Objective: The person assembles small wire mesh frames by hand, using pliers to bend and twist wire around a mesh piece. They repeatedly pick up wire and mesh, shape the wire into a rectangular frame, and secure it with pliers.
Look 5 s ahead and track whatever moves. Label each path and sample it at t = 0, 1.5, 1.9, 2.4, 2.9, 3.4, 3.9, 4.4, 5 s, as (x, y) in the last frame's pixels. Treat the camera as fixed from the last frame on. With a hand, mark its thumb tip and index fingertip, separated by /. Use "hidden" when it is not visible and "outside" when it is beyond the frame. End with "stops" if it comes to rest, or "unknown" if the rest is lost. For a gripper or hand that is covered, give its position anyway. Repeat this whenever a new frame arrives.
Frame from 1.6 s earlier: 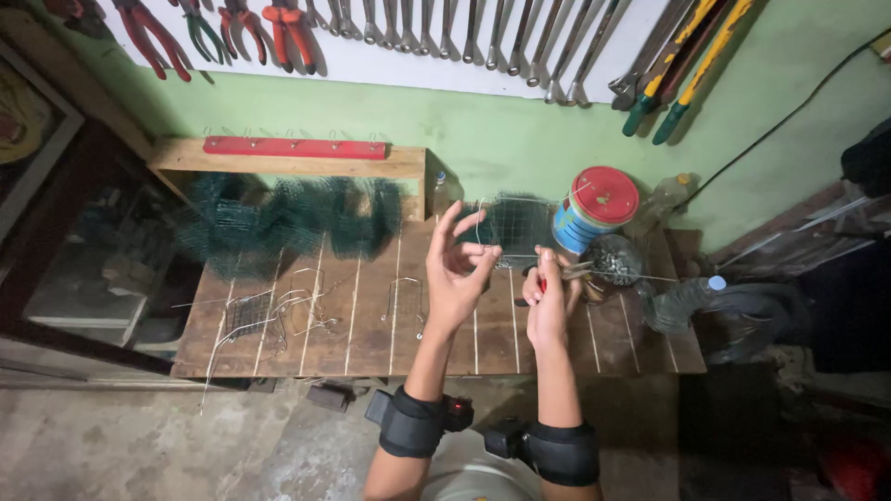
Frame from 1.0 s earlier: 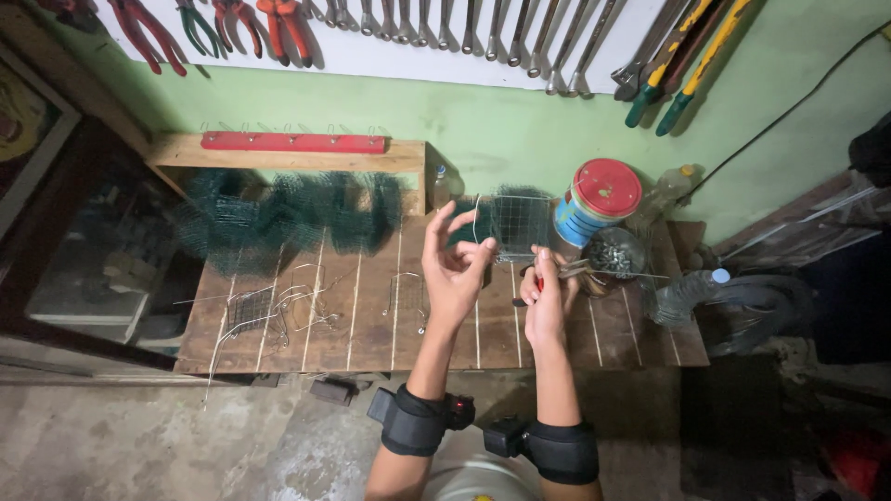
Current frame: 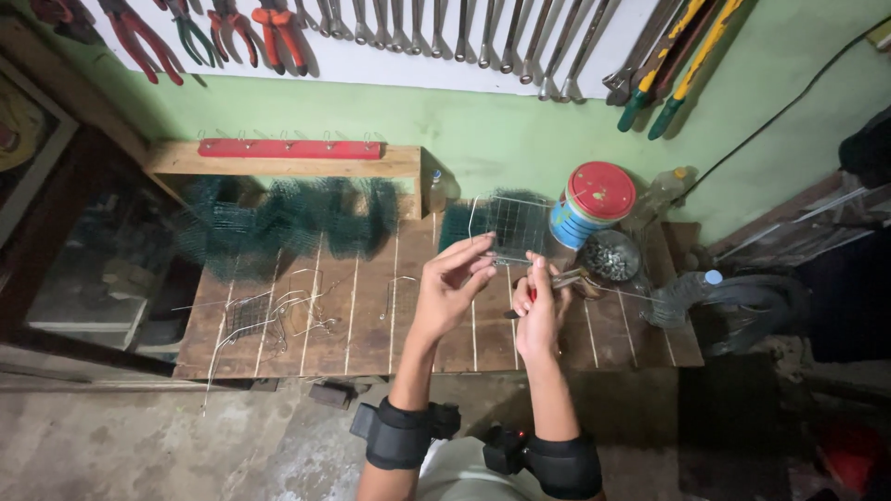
bent wire frame with mesh piece: (514, 228) (514, 232) (522, 224) (549, 218) (560, 223) (570, 229) (574, 230) (574, 230) (582, 227)
red-handled long-nose pliers: (553, 283) (551, 285) (562, 279) (602, 275) (619, 280) (630, 285) (635, 287) stops
left hand: (491, 271)/(492, 238) (491, 264)/(490, 238) (501, 254)/(499, 232) (532, 244)/(529, 226) (583, 266)/(583, 235) (586, 271)/(589, 239) (596, 268)/(595, 242) (595, 259)/(593, 239) (602, 262)/(601, 231)
right hand: (540, 262)/(527, 257) (540, 263)/(525, 256) (551, 257)/(535, 250) (596, 255)/(577, 256) (609, 260)/(592, 261) (619, 264)/(600, 267) (625, 267)/(609, 268) (623, 265)/(608, 265) (632, 265)/(614, 263)

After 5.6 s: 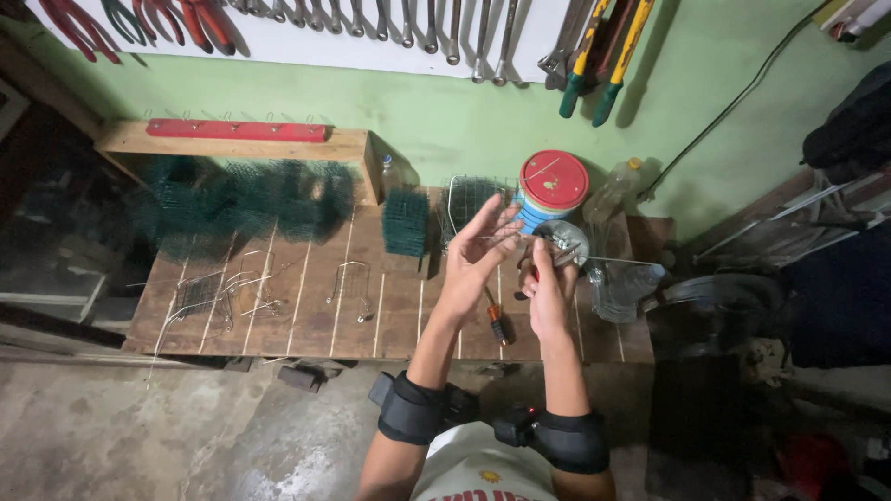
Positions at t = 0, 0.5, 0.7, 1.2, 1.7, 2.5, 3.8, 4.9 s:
bent wire frame with mesh piece: (490, 212) (502, 243) (502, 256) (503, 268) (490, 277) (492, 283) (501, 272) (496, 266)
left hand: (512, 243)/(499, 196) (475, 225)/(479, 205) (482, 240)/(489, 231) (480, 236)/(502, 243) (470, 239)/(494, 243) (472, 240)/(498, 249) (475, 243)/(494, 241) (474, 244)/(475, 227)
right hand: (540, 242)/(528, 249) (537, 240)/(525, 249) (525, 245)/(519, 254) (526, 249)/(512, 250) (520, 251)/(507, 254) (526, 256)/(522, 255) (520, 267)/(517, 260) (524, 262)/(521, 266)

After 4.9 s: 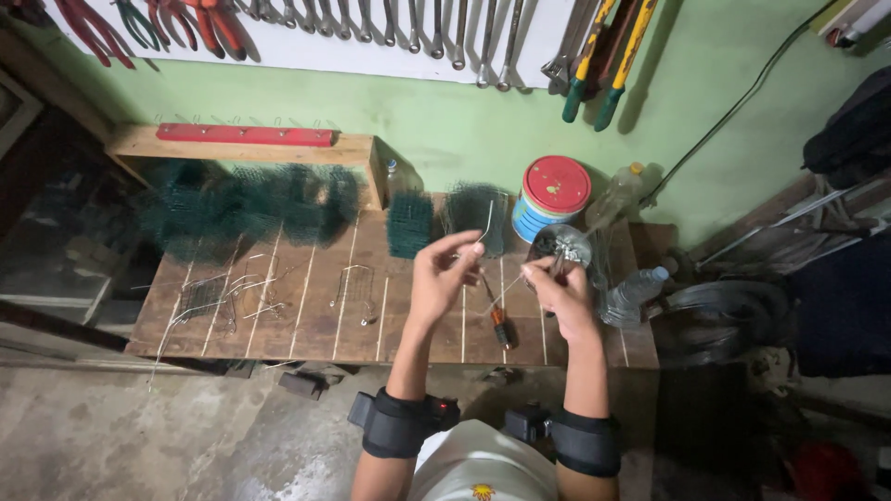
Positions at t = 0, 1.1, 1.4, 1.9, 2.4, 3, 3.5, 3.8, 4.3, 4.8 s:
bent wire frame with mesh piece: (501, 273) (436, 213) (424, 210) (418, 210) (394, 216) (382, 216) (384, 215) (385, 216) (404, 216) (408, 219)
red-handled long-nose pliers: (555, 271) (495, 261) (480, 259) (471, 266) (451, 271) (442, 271) (445, 270) (444, 270) (462, 270) (466, 271)
left hand: (479, 250)/(480, 234) (441, 241)/(407, 207) (429, 238)/(405, 207) (419, 253)/(407, 209) (410, 257)/(401, 223) (398, 250)/(386, 223) (398, 247)/(388, 223) (400, 245)/(389, 225) (401, 254)/(392, 216) (402, 260)/(393, 218)
right hand: (529, 270)/(525, 274) (473, 245)/(466, 250) (460, 242)/(454, 244) (464, 245)/(451, 241) (441, 253)/(427, 249) (427, 254)/(417, 252) (427, 254)/(420, 255) (427, 253)/(420, 260) (452, 251)/(443, 248) (458, 251)/(449, 247)

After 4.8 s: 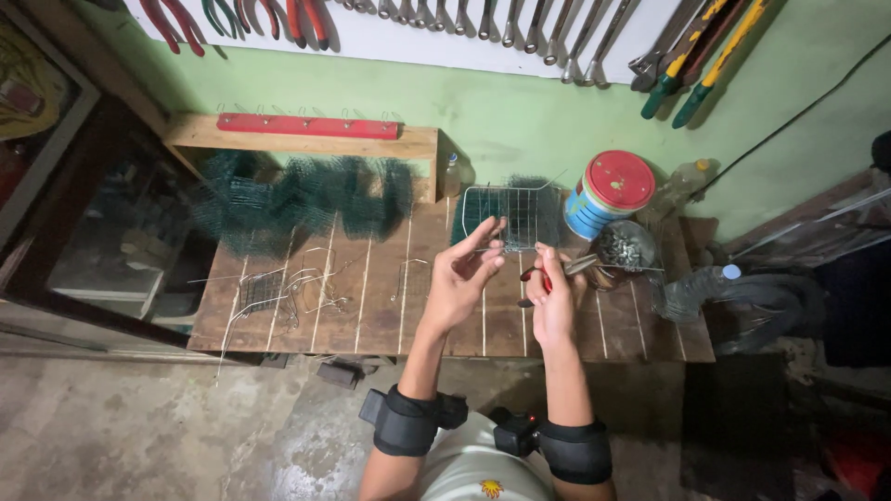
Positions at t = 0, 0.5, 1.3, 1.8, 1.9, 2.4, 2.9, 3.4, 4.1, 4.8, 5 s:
bent wire frame with mesh piece: (503, 218) (505, 221) (503, 221) (499, 223) (497, 223) (502, 224) (501, 224) (497, 225) (501, 226) (504, 242) (511, 242)
left hand: (499, 261)/(492, 218) (504, 264)/(494, 222) (503, 261)/(494, 219) (490, 253)/(488, 221) (489, 251)/(484, 222) (490, 255)/(486, 220) (485, 252)/(484, 220) (482, 252)/(482, 220) (484, 252)/(481, 224) (485, 250)/(459, 206) (483, 241)/(470, 210)

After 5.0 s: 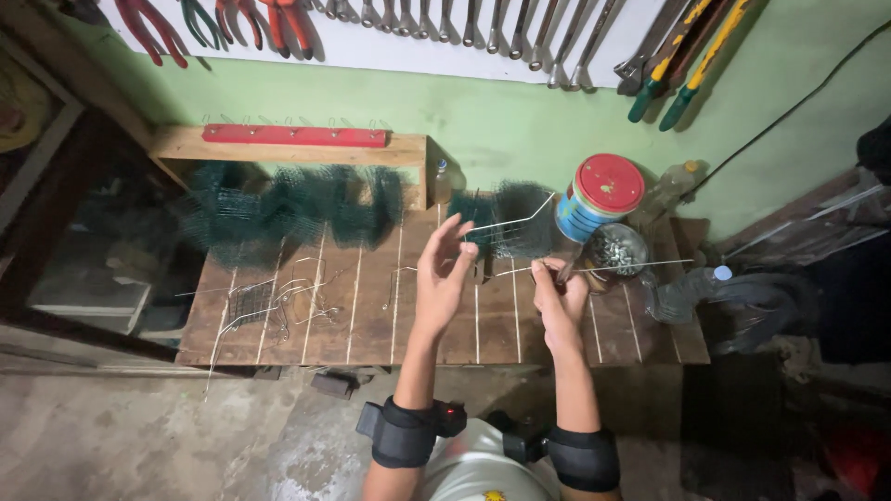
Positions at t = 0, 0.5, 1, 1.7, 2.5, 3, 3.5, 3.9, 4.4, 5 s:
bent wire frame with mesh piece: (501, 248) (554, 213) (563, 200) (528, 262) (500, 279) (518, 296) stops
red-handled long-nose pliers: (562, 278) (580, 272) (592, 270) (548, 304) (508, 304) (566, 327) (572, 334) (570, 331) (568, 338) (551, 333)
left hand: (472, 247)/(459, 217) (511, 241)/(498, 219) (518, 252)/(516, 228) (508, 298)/(498, 280) (490, 313)/(475, 284) (481, 349)/(474, 317) (489, 361)/(474, 327) (486, 363)/(483, 331) (484, 368)/(481, 334) (494, 357)/(473, 327)
right hand: (536, 266)/(536, 265) (564, 254)/(562, 243) (575, 265)/(573, 249) (532, 304)/(535, 297) (510, 308)/(508, 297) (555, 335)/(564, 317) (573, 335)/(574, 345) (572, 345)/(577, 325) (571, 345)/(571, 350) (546, 338)/(546, 342)

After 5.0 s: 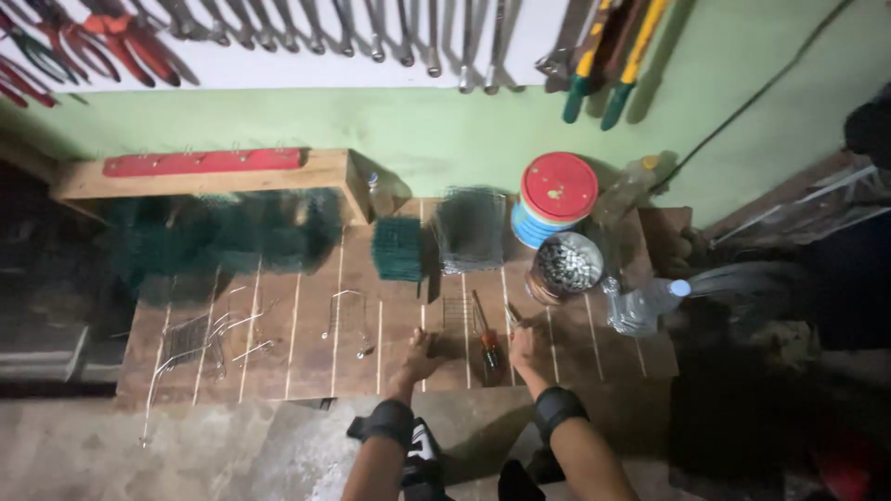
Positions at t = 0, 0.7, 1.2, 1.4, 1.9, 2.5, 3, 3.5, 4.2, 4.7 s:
left hand: (450, 357)/(430, 326) (475, 285)/(460, 251) (514, 295)/(501, 262) (516, 294)/(503, 259) (537, 288)/(525, 253) (583, 303)/(571, 267) (636, 323)/(627, 293) (618, 324)/(619, 302) (626, 328)/(611, 294) (634, 328)/(613, 293)
right hand: (513, 331)/(514, 335) (571, 273)/(583, 245) (602, 280)/(609, 257) (607, 283)/(612, 261) (602, 289)/(606, 269) (678, 293)/(685, 273) (728, 290)/(722, 274) (637, 298)/(634, 287) (632, 294)/(631, 292) (642, 295)/(641, 294)

